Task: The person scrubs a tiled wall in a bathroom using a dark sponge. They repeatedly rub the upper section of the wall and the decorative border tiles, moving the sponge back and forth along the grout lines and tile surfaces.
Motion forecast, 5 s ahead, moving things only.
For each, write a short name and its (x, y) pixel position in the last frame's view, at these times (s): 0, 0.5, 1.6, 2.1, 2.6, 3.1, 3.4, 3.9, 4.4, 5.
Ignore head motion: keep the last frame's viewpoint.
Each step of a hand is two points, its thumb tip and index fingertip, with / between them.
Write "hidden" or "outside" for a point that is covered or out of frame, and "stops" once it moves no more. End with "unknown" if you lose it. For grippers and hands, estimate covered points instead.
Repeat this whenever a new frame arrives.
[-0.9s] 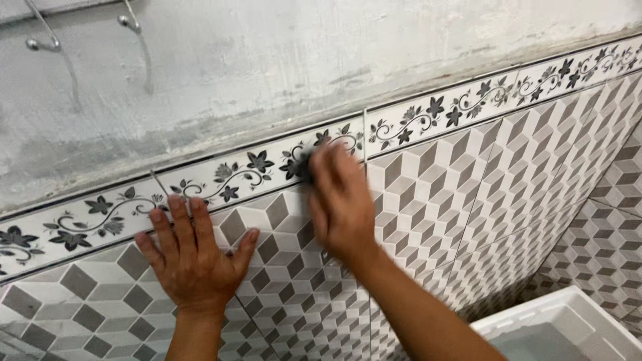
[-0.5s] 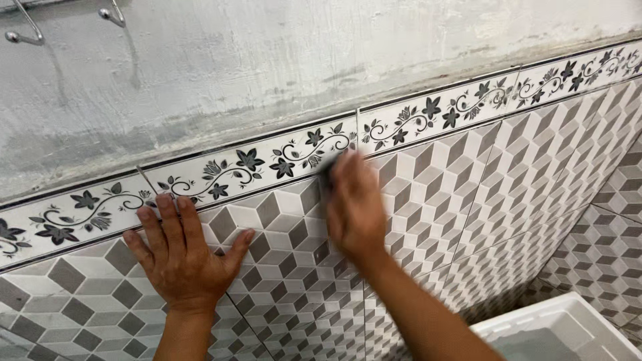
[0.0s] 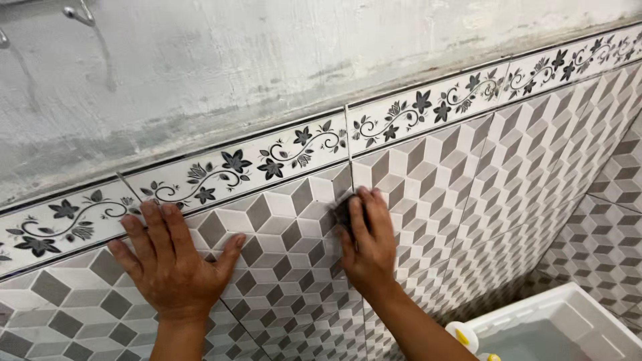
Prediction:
dark scouring sponge: (347, 212) (356, 210) (355, 123) (368, 118) (352, 135) (345, 153) (349, 170) (355, 201) (349, 299) (339, 306)
left hand: (239, 233)/(162, 199) (240, 231)/(166, 202) (241, 236)/(168, 204) (298, 222)/(294, 191) (302, 223)/(293, 191) stops
right hand: (333, 208)/(344, 177) (346, 204)/(368, 179) (342, 157)/(361, 132) (356, 151)/(376, 125) (341, 163)/(360, 136) (335, 166)/(354, 141) (340, 180)/(359, 155) (350, 205)/(367, 185) (329, 272)/(350, 252) (342, 297)/(341, 292)

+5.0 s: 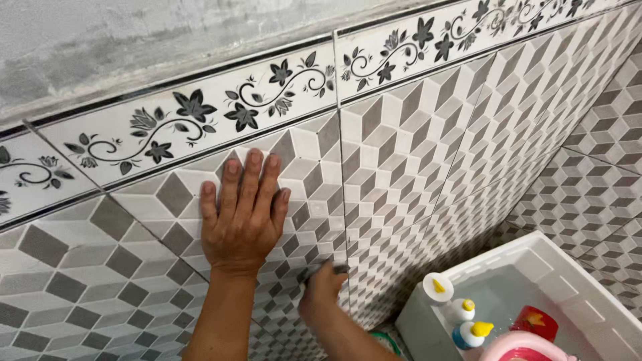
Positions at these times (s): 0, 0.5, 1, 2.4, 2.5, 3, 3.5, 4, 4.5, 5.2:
dark scouring sponge: (323, 272) (382, 189) (400, 164) (96, 53) outside outside outside (105, 298) (191, 318) (159, 255)
left hand: (285, 186)/(273, 152) (283, 191)/(271, 156) (286, 188)/(270, 155) (107, 245)/(27, 215) (103, 250)/(30, 218) (84, 262)/(30, 224) (80, 269)/(33, 233) (101, 266)/(55, 231) (106, 260)/(82, 227) (108, 262)/(86, 231)
right hand: (326, 264)/(325, 258) (375, 194)/(406, 183) (387, 170)/(420, 154) (139, 99)/(90, 68) outside outside outside (105, 290)/(67, 284) (205, 317)/(161, 322) (174, 256)/(153, 253)

